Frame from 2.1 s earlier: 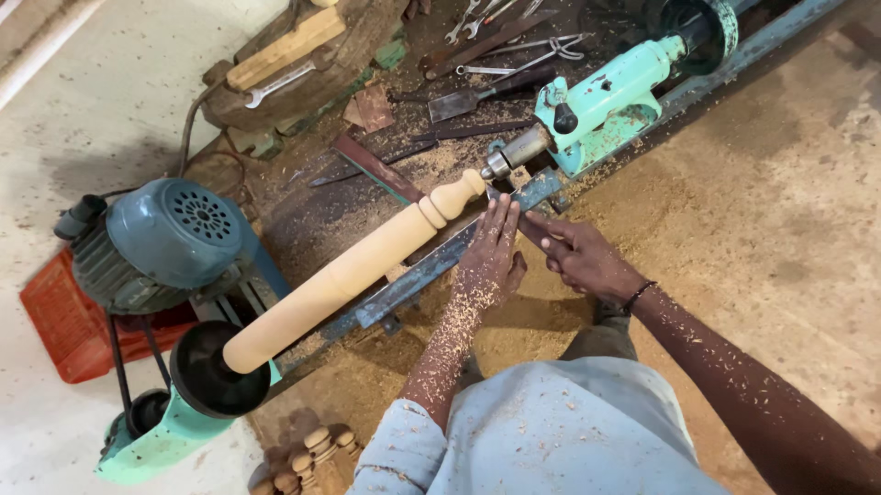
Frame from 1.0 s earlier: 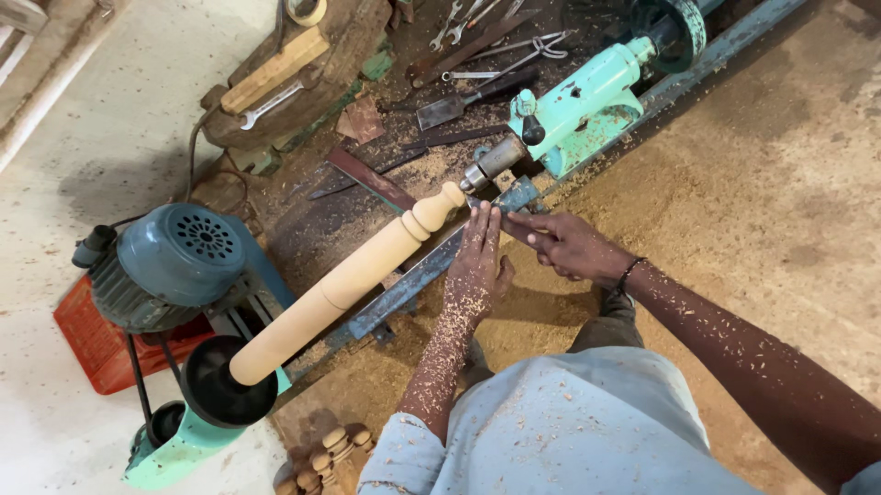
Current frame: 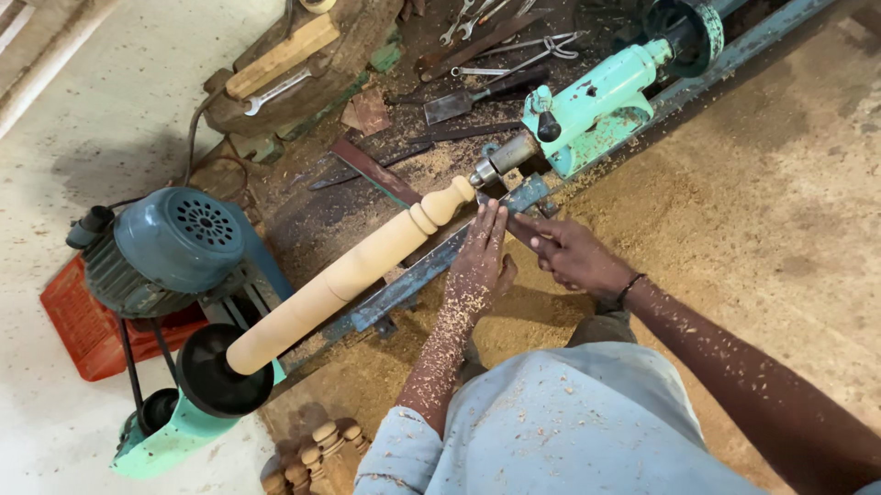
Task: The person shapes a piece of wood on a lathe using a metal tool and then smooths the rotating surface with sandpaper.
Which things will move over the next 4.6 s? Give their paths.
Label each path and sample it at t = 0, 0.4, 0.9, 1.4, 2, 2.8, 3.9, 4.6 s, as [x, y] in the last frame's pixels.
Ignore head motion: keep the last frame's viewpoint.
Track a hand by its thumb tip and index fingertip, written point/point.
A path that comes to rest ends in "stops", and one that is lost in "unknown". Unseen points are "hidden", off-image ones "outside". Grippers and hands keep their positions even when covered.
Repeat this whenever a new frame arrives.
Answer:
pointed flat steel chisel: [520, 230] [517, 241] [512, 253] [507, 260] [506, 264] [500, 275] [504, 278] [508, 274]
left hand: [504, 258]/[500, 206] [497, 263]/[500, 211] [488, 266]/[501, 220] [497, 268]/[503, 228] [499, 261]/[513, 222] [493, 269]/[510, 227] stops
right hand: [534, 245]/[515, 218] [525, 256]/[513, 227] [517, 273]/[513, 239] [505, 279]/[508, 246] [503, 282]/[511, 245] [494, 287]/[509, 254] [498, 292]/[512, 260] [503, 283]/[510, 253]

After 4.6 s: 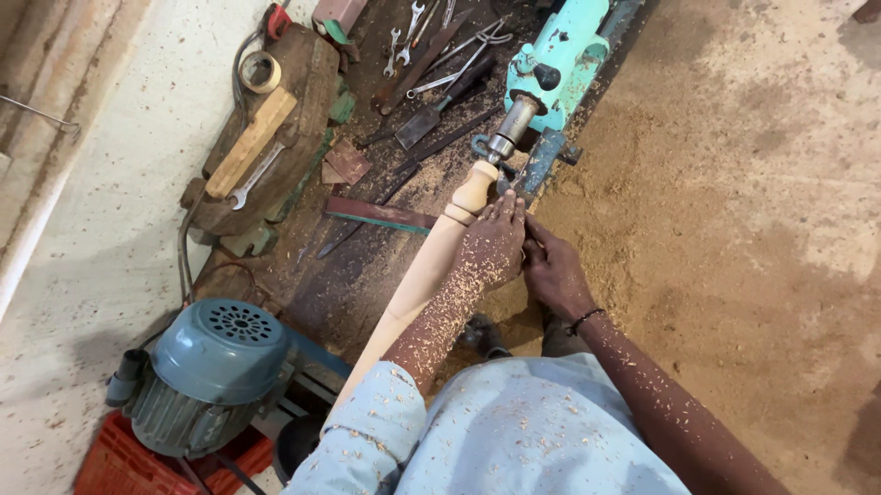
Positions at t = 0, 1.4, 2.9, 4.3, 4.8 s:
pointed flat steel chisel: [527, 234] [527, 216] [519, 199] [521, 179] [547, 201]
left hand: [515, 241]/[509, 193] [520, 241]/[510, 191] [529, 234]/[511, 186] [543, 228]/[514, 181] [470, 216]/[446, 195]
right hand: [527, 241]/[522, 212] [537, 228]/[521, 206] [541, 210]/[522, 192] [548, 182]/[523, 174] [592, 219]/[584, 186]

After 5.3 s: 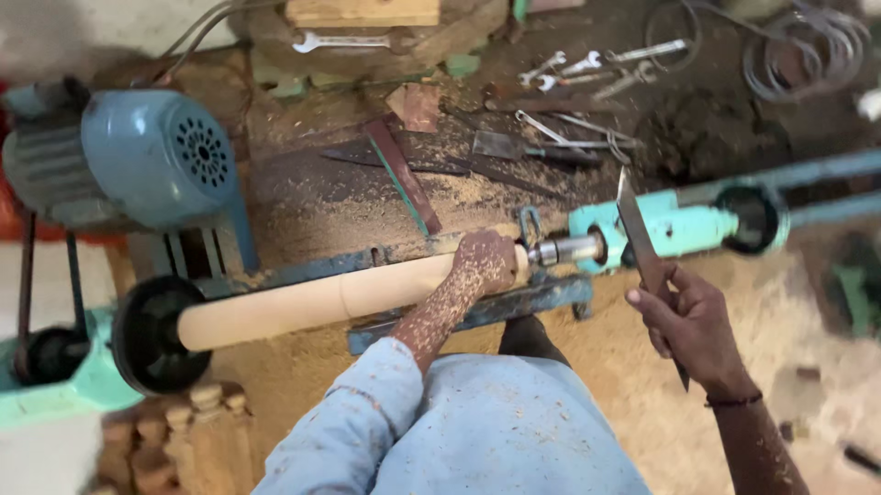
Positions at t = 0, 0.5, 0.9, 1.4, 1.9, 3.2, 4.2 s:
pointed flat steel chisel: [648, 268] [581, 159] [531, 185] [553, 177] stops
round-nosed rusty flat chisel: [551, 104] [551, 104] [551, 104] [551, 104] [557, 125] [597, 334] [625, 473]
left hand: [509, 268]/[501, 259] [504, 295]/[495, 280] [507, 294]/[505, 287] [509, 311]/[508, 300] [511, 307]/[510, 298] [506, 313]/[506, 286] [536, 358]/[558, 316]
right hand: [633, 295]/[640, 293] [584, 176]/[594, 175] [541, 202]/[543, 192] [569, 196]/[567, 186] [561, 169]/[564, 140] [617, 354]/[613, 307] [577, 416]/[578, 370]

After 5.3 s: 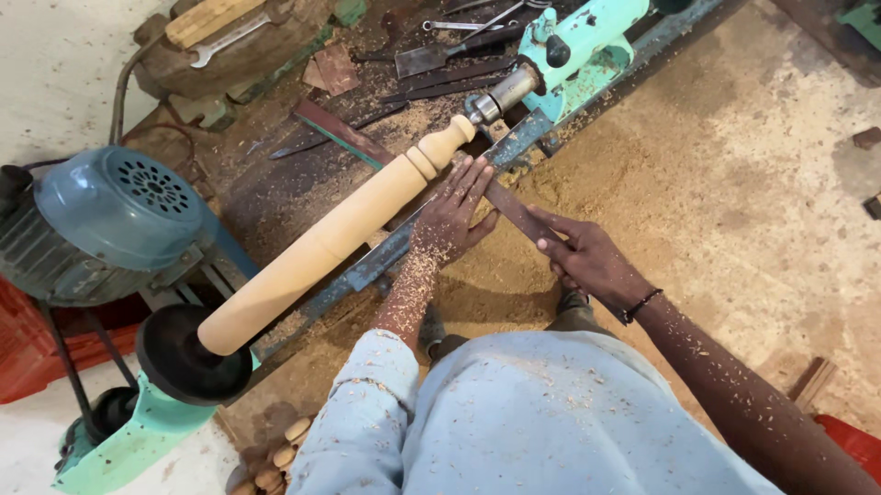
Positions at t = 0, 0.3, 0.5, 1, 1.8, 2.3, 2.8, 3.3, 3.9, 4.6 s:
round-nosed rusty flat chisel: [523, 220] [520, 223] [521, 225] [520, 227] [532, 200] [541, 184] [546, 169] [539, 184] [539, 207] [523, 217]
right hand: [540, 246]/[527, 210] [536, 250]/[526, 212] [533, 250]/[525, 213] [529, 252]/[521, 213] [561, 224]/[540, 192] [568, 202]/[547, 175] [571, 194]/[550, 162] [567, 214]/[543, 178] [549, 236]/[535, 194] [528, 248]/[523, 205]

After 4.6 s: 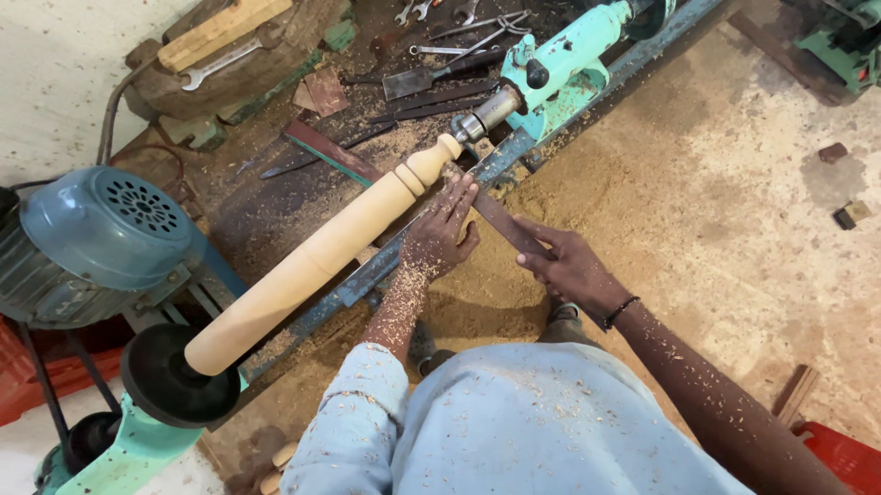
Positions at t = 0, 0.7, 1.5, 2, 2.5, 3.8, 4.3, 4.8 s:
round-nosed rusty flat chisel: [512, 231] [502, 240] [502, 237] [501, 235] [502, 235] [523, 209] [523, 223] [518, 233]
right hand: [518, 261]/[512, 219] [502, 268]/[506, 224] [503, 268]/[507, 225] [506, 266]/[509, 224] [506, 265]/[510, 224] [542, 236]/[525, 199] [532, 248]/[520, 209] [524, 256]/[518, 215]

